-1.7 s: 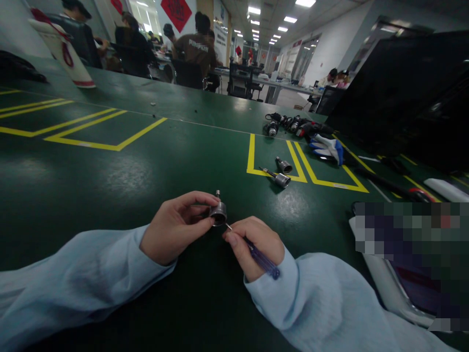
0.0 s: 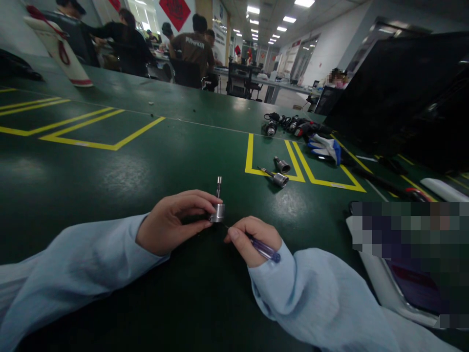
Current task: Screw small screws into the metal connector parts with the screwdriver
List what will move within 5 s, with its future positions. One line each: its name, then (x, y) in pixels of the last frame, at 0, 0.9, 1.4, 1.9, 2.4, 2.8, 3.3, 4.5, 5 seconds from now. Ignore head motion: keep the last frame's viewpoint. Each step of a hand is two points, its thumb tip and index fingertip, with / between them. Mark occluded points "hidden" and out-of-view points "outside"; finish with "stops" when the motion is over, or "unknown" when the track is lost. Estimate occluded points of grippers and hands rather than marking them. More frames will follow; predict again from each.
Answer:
cylindrical metal connector: (218, 210) (216, 210) (213, 204) (212, 203) (205, 199) (204, 204) (202, 208) stops
purple-handled screwdriver: (257, 244) (262, 242) (260, 241) (247, 241) (252, 230) (245, 249) (237, 258) (228, 273) (226, 276)
left hand: (210, 225)/(218, 217) (216, 216)/(217, 199) (212, 208)/(212, 194) (211, 208)/(211, 193) (204, 201)/(208, 187) (206, 209)/(205, 192) (207, 213)/(205, 199) (208, 212)/(207, 201) (208, 212)/(209, 199)
right hand: (230, 232)/(227, 243) (234, 226)/(231, 245) (232, 232)/(224, 233) (228, 230)/(217, 232) (225, 222)/(213, 226) (224, 227)/(208, 223) (219, 233)/(204, 228) (214, 238)/(201, 232) (213, 240)/(200, 231)

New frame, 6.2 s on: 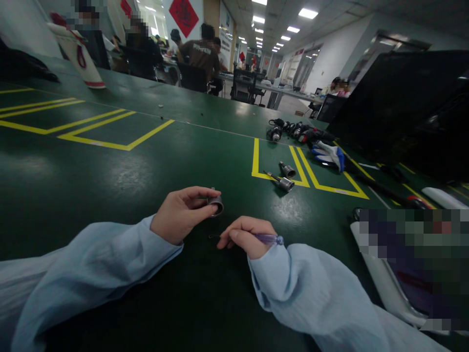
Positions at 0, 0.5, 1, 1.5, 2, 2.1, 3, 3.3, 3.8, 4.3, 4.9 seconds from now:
cylindrical metal connector: (215, 205) (218, 202) (216, 201) (213, 197) (211, 189) (210, 185) (213, 200) (212, 202) (213, 203) (213, 204) (209, 200)
purple-handled screwdriver: (256, 238) (254, 238) (255, 246) (233, 237) (245, 226) (239, 233) (247, 234) (246, 236) (241, 245) (239, 245) (249, 240)
left hand: (222, 208)/(220, 195) (222, 211)/(219, 192) (219, 204)/(219, 190) (218, 201)/(214, 186) (213, 193)/(213, 177) (211, 190)/(211, 175) (216, 203)/(218, 190) (217, 202)/(220, 191) (215, 203)/(224, 192) (212, 204)/(223, 193) (209, 199)/(220, 191)
right hand: (230, 232)/(220, 241) (230, 239)/(225, 253) (229, 234)/(217, 238) (212, 234)/(204, 238) (221, 236)/(216, 242) (217, 235)/(210, 241) (229, 218)/(217, 216) (226, 219)/(216, 217) (224, 224)/(213, 222) (222, 226)/(212, 225) (230, 220)/(220, 220)

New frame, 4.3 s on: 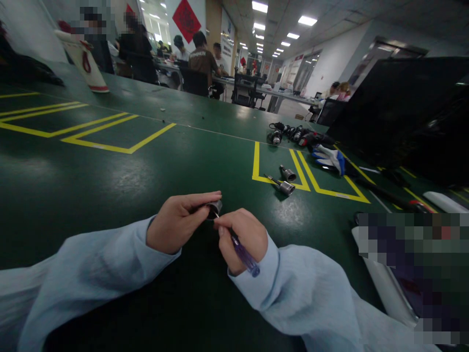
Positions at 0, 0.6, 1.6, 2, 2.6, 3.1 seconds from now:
cylindrical metal connector: (214, 208) (210, 204) (205, 166) (203, 172) (201, 170) (200, 169)
purple-handled screwdriver: (240, 250) (250, 246) (240, 172) (234, 180) stops
left hand: (213, 209)/(225, 197) (210, 203)/(221, 195) (216, 175)/(212, 164) (214, 177)/(209, 176) (210, 174)/(205, 174) (208, 174)/(204, 173)
right hand: (223, 230)/(213, 229) (231, 225)/(221, 225) (231, 164)/(227, 170) (220, 173)/(216, 175) (216, 173)/(213, 173) (215, 174)/(212, 173)

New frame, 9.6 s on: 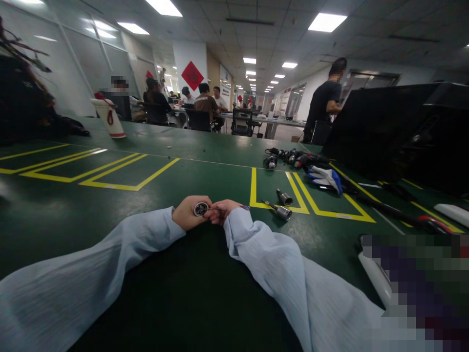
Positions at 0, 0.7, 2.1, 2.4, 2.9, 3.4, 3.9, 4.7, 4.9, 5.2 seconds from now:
cylindrical metal connector: (201, 208) (204, 205) (197, 213) (205, 226) (202, 219) (202, 217) (203, 217) (209, 225) stops
purple-handled screwdriver: hidden (242, 204) (244, 198) (240, 202) (239, 210) (235, 210) (240, 209) (239, 212) (235, 213) (240, 212)
left hand: (213, 215)/(210, 214) (212, 207)/(210, 211) (227, 252)/(226, 234) (211, 233)/(212, 223) (209, 227)/(209, 211) (210, 223)/(208, 209) (207, 224)/(208, 207) (207, 233)/(222, 223) stops

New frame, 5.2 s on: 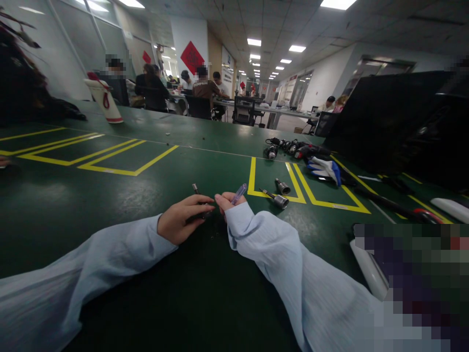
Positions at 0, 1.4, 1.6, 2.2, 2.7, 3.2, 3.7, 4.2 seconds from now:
cylindrical metal connector: (204, 210) (178, 193) (179, 195) (192, 206) (207, 231) (207, 231) (206, 227) (206, 231)
purple-handled screwdriver: (236, 198) (215, 237) (202, 275) (260, 261) (251, 264) (245, 269) (245, 280) (241, 281)
tiny metal ring washer: hidden hidden hidden (203, 274) (203, 274) (203, 263) (203, 252) (210, 236)
left hand: (202, 217)/(216, 210) (189, 198)/(185, 187) (187, 196)/(184, 187) (195, 210)/(197, 198) (208, 240)/(214, 219) (208, 240)/(213, 220) (206, 236)/(213, 215) (208, 240)/(211, 220)
right hand: (213, 195)/(221, 211) (190, 236)/(185, 229) (176, 273)/(169, 260) (226, 244)/(216, 270) (215, 246)/(212, 280) (206, 255)/(209, 287) (208, 256)/(205, 271) (213, 249)/(216, 254)

